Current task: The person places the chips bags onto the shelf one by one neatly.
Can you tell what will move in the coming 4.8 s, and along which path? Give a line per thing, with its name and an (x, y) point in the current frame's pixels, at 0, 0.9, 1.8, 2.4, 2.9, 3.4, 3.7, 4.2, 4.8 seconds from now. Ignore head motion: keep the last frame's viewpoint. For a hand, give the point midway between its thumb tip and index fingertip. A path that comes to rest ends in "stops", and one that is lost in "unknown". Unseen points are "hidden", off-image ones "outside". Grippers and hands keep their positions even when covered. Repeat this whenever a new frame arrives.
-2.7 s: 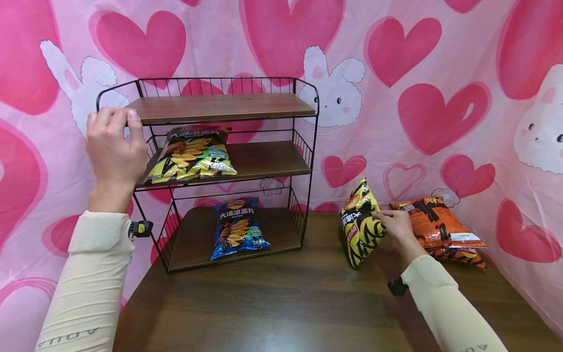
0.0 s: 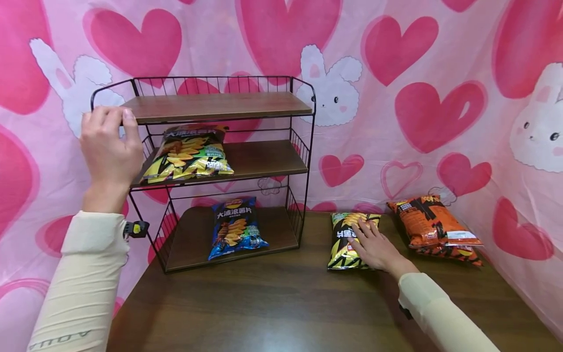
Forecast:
yellow and black chips bag: (354, 241) (357, 240) (358, 241) (359, 245) (357, 250) (356, 250) (359, 251) (363, 252) (364, 251)
left hand: (124, 110) (175, 137) (337, 232) (345, 246) (342, 253) (340, 255) (341, 228) stops
right hand: (352, 234) (374, 236) (379, 236) (374, 238) (363, 238) (366, 234) (390, 236) (391, 256) (390, 251)

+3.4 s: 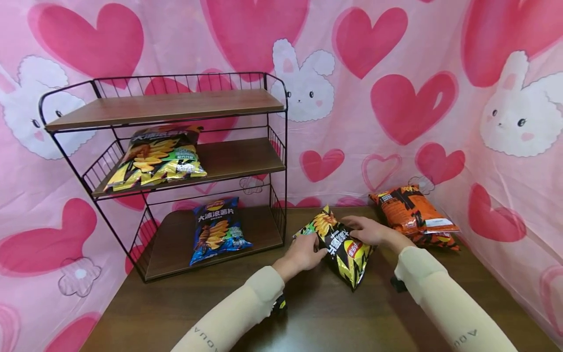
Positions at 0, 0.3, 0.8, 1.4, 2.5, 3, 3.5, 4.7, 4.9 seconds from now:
left hand: (323, 251) (323, 224) (325, 224) (324, 226) (326, 256) (331, 272) (332, 269) (326, 242) (326, 242)
right hand: (347, 228) (371, 229) (372, 249) (371, 244) (349, 212) (334, 220) (337, 222) (350, 243) (350, 242)

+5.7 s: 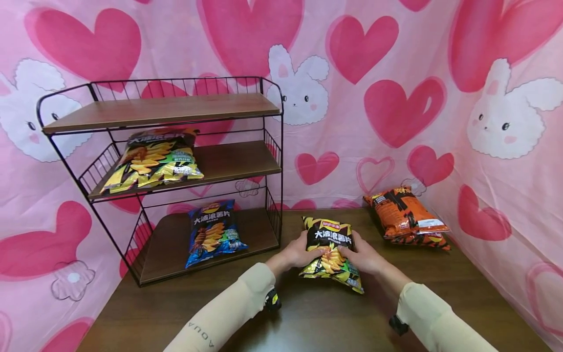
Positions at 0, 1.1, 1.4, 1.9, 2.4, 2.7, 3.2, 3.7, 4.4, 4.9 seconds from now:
yellow and black chips bag: (330, 250) (328, 251) (328, 251) (328, 251) (329, 248) (330, 245) (330, 241) (327, 218) (315, 197) (265, 195)
left hand: (318, 244) (313, 247) (313, 249) (313, 246) (312, 243) (308, 242) (272, 210) (191, 156) (58, 97) (70, 107)
right hand: (343, 241) (342, 243) (344, 242) (344, 243) (344, 240) (346, 237) (346, 231) (347, 208) (335, 183) (283, 174)

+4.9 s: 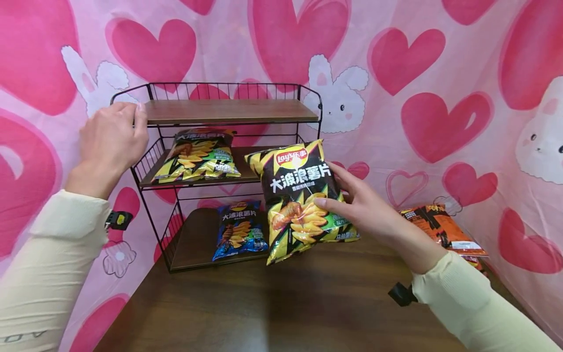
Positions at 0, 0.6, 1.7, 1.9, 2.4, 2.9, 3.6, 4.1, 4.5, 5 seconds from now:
yellow and black chips bag: (300, 198) (279, 161) (268, 151) (267, 148) (270, 149) (270, 150) (271, 150) (274, 151) stops
right hand: (319, 179) (297, 138) (282, 131) (261, 131) (254, 146) (253, 148) (262, 141) unknown

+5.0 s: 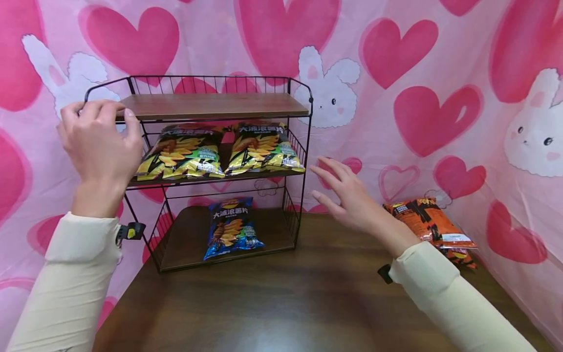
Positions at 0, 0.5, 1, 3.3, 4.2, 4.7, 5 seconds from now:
orange and black chips bag: (428, 224) (428, 224) (428, 224) hidden (420, 213) (412, 224) (402, 229)
right hand: (312, 182) (383, 187) (438, 195) unknown

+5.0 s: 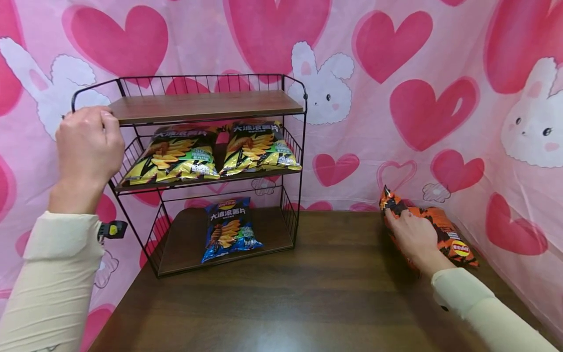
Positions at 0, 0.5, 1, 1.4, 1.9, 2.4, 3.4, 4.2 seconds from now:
orange and black chips bag: (400, 225) (387, 237) (384, 239) (384, 241) (383, 241) (375, 245) (373, 244) hidden
right hand: (396, 223) (371, 240) (361, 247) (379, 218) (385, 223) (371, 233) (372, 231) unknown

